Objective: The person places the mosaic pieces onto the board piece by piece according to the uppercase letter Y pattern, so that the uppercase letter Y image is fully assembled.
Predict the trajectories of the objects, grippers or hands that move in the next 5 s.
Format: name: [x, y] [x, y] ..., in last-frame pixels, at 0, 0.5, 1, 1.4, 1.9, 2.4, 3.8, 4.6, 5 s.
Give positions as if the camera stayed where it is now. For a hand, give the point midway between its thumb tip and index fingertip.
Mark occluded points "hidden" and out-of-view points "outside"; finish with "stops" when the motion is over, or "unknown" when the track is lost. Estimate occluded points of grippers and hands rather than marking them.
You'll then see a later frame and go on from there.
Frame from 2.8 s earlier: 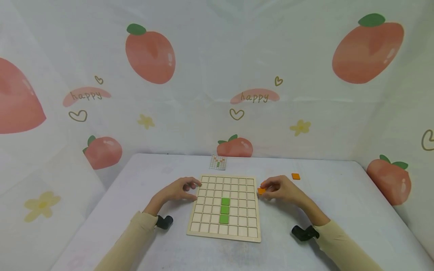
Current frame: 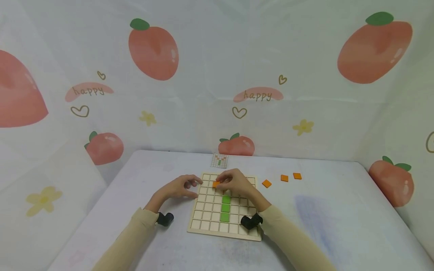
right hand: [214, 185] [210, 184] [209, 184] [209, 184] [209, 185] [213, 183] [267, 185] stops

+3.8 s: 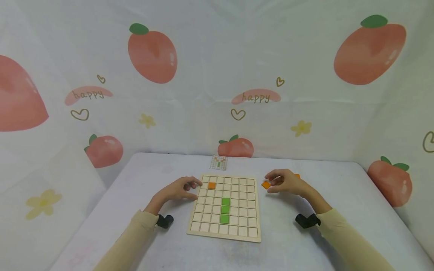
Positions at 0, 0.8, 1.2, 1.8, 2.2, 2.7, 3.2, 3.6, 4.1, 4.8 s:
orange square mosaic tile: [266, 184] [266, 184] [266, 185] [266, 184] [266, 185] [264, 185] [258, 189] [249, 189] [241, 192] [225, 191]
right hand: [266, 187] [265, 187] [265, 187] [266, 187] [266, 187] [264, 189] [257, 192] [250, 192] [241, 193] [224, 194]

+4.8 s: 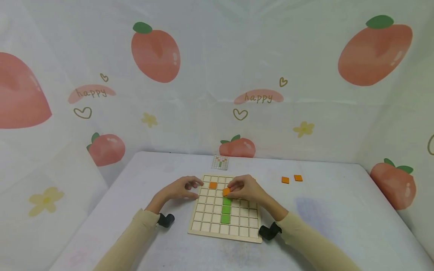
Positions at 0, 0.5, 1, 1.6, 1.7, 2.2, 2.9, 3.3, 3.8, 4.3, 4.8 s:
right hand: [225, 194] [221, 193] [219, 193] [218, 194] [218, 194] [217, 195] [217, 195] [217, 194] [219, 193] [240, 190] [270, 188]

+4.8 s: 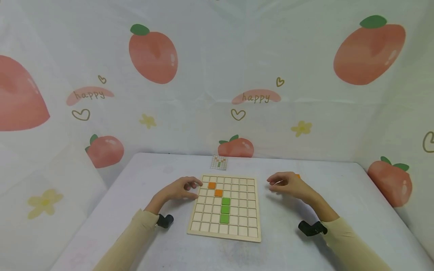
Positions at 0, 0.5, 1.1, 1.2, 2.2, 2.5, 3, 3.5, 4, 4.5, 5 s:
orange square mosaic tile: [283, 179] [283, 179] [283, 179] [283, 179] [282, 179] [279, 181] [270, 186] [260, 191] [249, 193] [242, 193] [237, 192]
right hand: [268, 187] [284, 184] [285, 181] [284, 181] [282, 182] [279, 183] [271, 189] [259, 195] [247, 197] [240, 197] [234, 196]

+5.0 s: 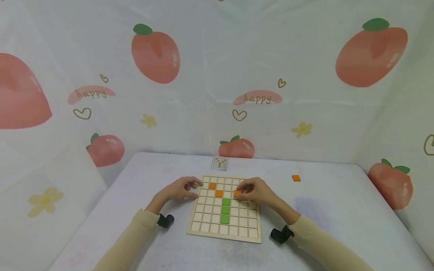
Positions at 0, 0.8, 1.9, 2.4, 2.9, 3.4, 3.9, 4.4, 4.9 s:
right hand: [235, 196] [233, 196] [234, 197] [249, 192] [273, 193] [292, 186] [297, 179] stops

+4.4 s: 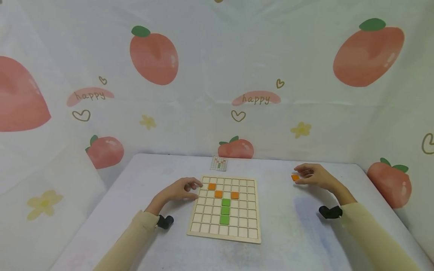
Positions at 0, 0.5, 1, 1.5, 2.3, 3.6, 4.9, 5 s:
orange square mosaic tile: [296, 178] [296, 178] [296, 178] [294, 177] [285, 180] [257, 189] [243, 188] [243, 188]
right hand: [295, 177] [294, 180] [295, 180] [292, 180] [284, 183] [256, 192] [241, 190] [241, 190]

